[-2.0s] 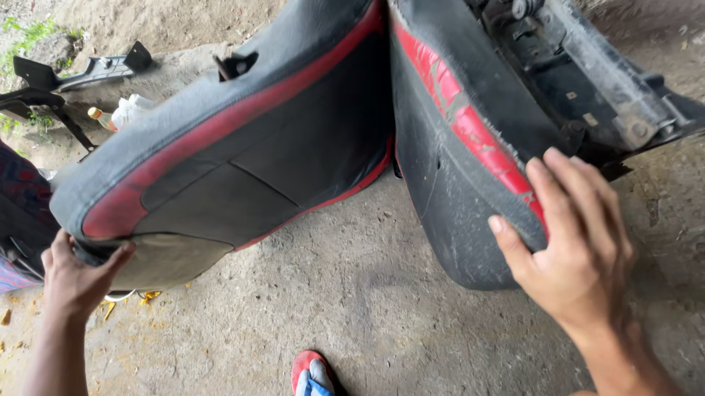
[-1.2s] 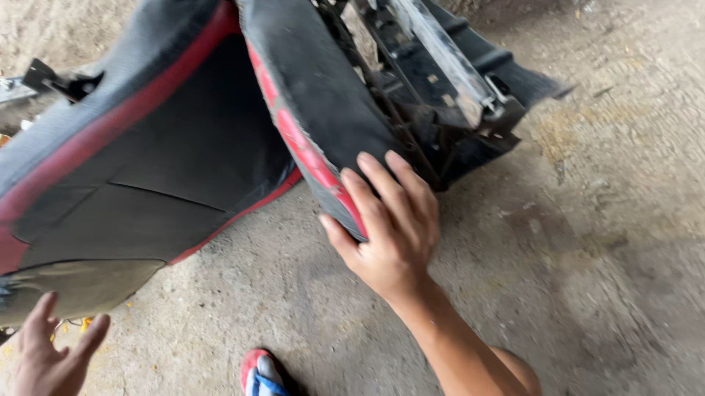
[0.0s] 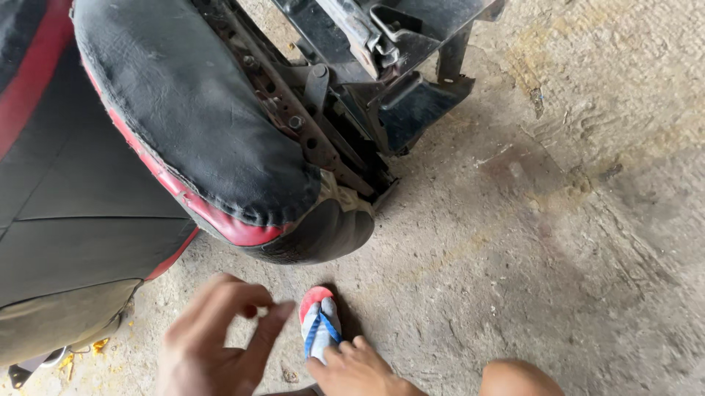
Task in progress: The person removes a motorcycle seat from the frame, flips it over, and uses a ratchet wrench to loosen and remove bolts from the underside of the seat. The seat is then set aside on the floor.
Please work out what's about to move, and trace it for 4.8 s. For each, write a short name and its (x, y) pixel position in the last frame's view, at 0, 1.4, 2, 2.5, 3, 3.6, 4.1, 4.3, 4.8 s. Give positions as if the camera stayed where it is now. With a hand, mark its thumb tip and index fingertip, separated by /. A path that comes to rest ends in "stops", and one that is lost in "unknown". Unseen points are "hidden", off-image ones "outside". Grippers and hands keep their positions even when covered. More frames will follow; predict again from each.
black and red vehicle seat: (138, 99) (188, 96) (168, 111) (156, 116) (147, 102) (144, 109) (170, 69) (200, 79) (145, 27)
left hand: (291, 308)/(269, 293) (292, 254)/(257, 196) (307, 243)/(265, 183) (315, 237)/(277, 181) (322, 237)/(283, 180) (341, 240)/(304, 182) (344, 270)/(329, 207) (364, 298)/(339, 219) outside
right hand: (325, 388)/(319, 362) outside/(277, 353) outside/(282, 358) (293, 395)/(292, 352) (294, 387)/(289, 344) (305, 352)/(299, 319) (287, 359)/(295, 333) outside/(351, 382) (321, 113)/(340, 125)

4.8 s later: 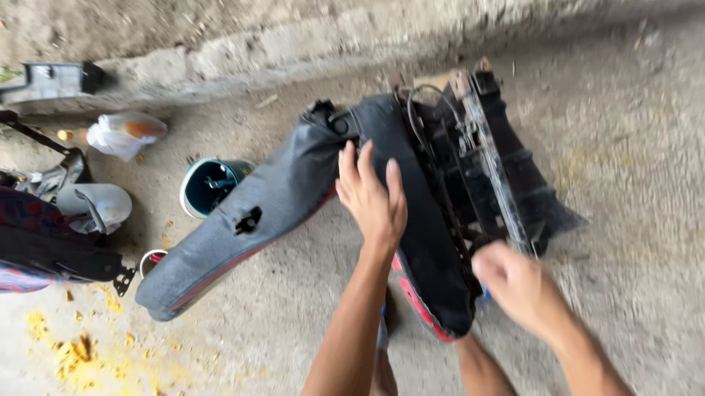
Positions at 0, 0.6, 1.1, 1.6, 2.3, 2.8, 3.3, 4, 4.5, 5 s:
black and red vehicle seat: (391, 187) (387, 167) (385, 171) (376, 167) stops
left hand: (393, 166)/(368, 147) (379, 172)/(356, 150) (385, 170)/(362, 148) (397, 168)/(373, 145) (398, 172)/(377, 149) (397, 175)/(375, 152) (393, 178)/(372, 156) (391, 178)/(369, 155) (399, 177)/(377, 154) (406, 176)/(385, 153)
right hand: (478, 267)/(479, 264) (404, 103)/(388, 90) (400, 126)/(405, 104) (422, 120)/(410, 94) (430, 99)/(423, 92) (421, 98)/(420, 98) (418, 100)/(406, 90) (413, 113)/(409, 86) stops

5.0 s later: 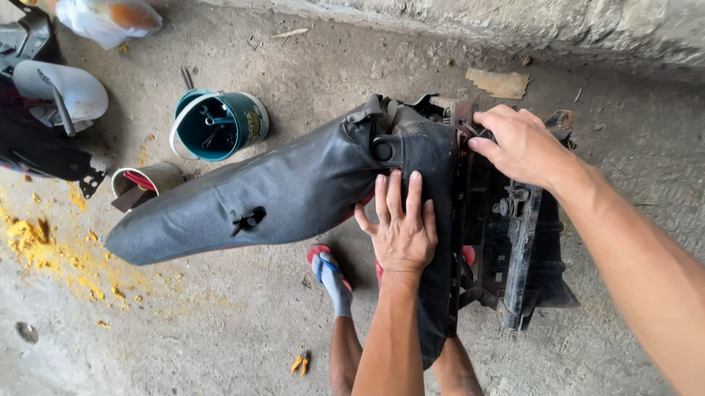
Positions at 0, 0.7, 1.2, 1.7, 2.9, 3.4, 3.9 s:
black and red vehicle seat: (402, 192) (405, 200) (398, 196) (391, 193) (408, 200) (384, 198) (408, 200)
left hand: (428, 205)/(415, 174) (442, 199)/(428, 167) (437, 199)/(422, 165) (430, 197)/(415, 164) (195, 135)/(194, 130) (238, 146)/(231, 135) (204, 117)/(209, 120)
right hand: (464, 138)/(468, 111) (485, 144)/(488, 131) (460, 133)/(467, 117) (459, 118)/(465, 117) (402, 175)/(404, 168) (328, 159)/(347, 146) (354, 171)/(373, 169)

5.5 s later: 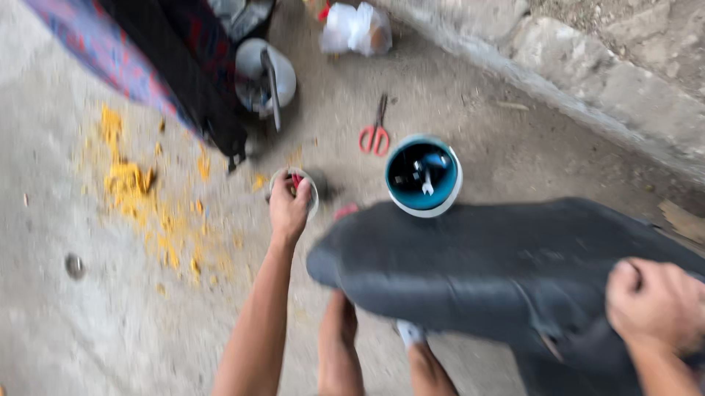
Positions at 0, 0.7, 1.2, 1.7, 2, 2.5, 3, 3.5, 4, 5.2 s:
black and red vehicle seat: (584, 291) (548, 292) (520, 292) (642, 336) stops
long-handled ratchet wrench: (272, 90) (264, 94) (252, 141) outside outside outside outside outside outside outside
dark socket extension bar: hidden hidden (248, 82) outside outside outside outside outside outside outside
left hand: (310, 173)/(288, 160) (277, 67)/(287, 92) (264, 176)/(270, 192) (431, 369)/(426, 362) outside outside outside outside outside outside

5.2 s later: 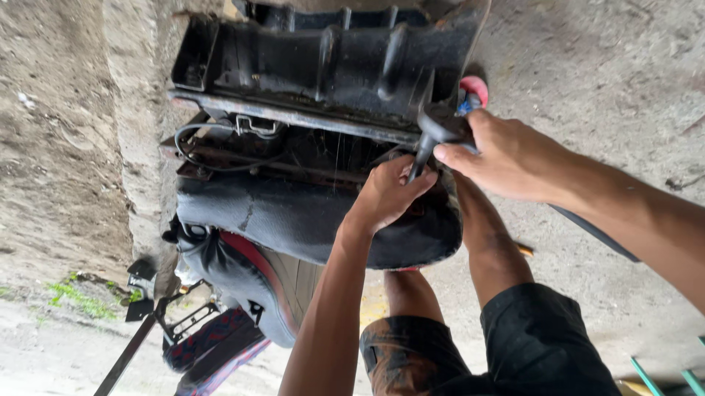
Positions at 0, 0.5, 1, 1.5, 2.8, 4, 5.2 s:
long-handled ratchet wrench: (529, 189) (533, 153) (520, 134) (544, 186) (520, 101) (494, 254) (533, 244)
dark socket extension bar: (421, 157) (429, 157) (436, 155) (433, 155) (439, 135) (442, 253) (513, 287)
left hand: (434, 177)/(424, 179) (442, 164)/(432, 174) (444, 162)/(434, 171) (445, 164)/(433, 171) (446, 154)/(433, 169) (442, 275)/(434, 272) (524, 334)/(530, 332)
right hand: (442, 155)/(469, 147) (444, 151)/(474, 80) (454, 148)/(473, 93) (463, 143)/(491, 157) (460, 119)/(474, 100) (468, 235)/(466, 217) (487, 227)/(488, 202)

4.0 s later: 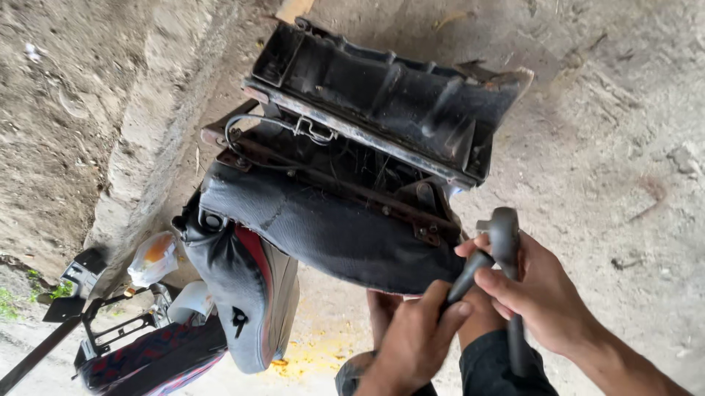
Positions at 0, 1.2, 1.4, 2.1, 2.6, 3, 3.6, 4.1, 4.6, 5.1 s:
long-handled ratchet wrench: (512, 288) (548, 283) (558, 265) (489, 308) (447, 343) (461, 366) (425, 373) (417, 367) (500, 296) (506, 269)
dark socket extension bar: (463, 282) (516, 324) (511, 318) (436, 317) (417, 322) (374, 349) (381, 366) (385, 343) (346, 293) (182, 210)
small chrome socket: hidden (500, 381) (483, 355) (421, 257) (413, 284) (393, 312) (387, 328) (385, 320) (436, 229) (428, 227)
left hand: (463, 301)/(450, 299) (517, 374)/(519, 373) (479, 358)/(481, 353) (409, 250)/(428, 239) (402, 277)/(416, 263) (380, 296)/(394, 297) (371, 308)/(386, 316) (372, 304)/(393, 312) (328, 274)/(355, 270) (203, 200)/(190, 198)
right hand: (493, 266)/(486, 251) (508, 263)/(508, 241) (524, 237)/(531, 219) (457, 288)/(454, 292) (421, 341)/(423, 301) (474, 307)/(429, 327) (431, 318)/(416, 348) (425, 326)/(400, 346) (455, 211)/(465, 243) (431, 215)/(468, 257)

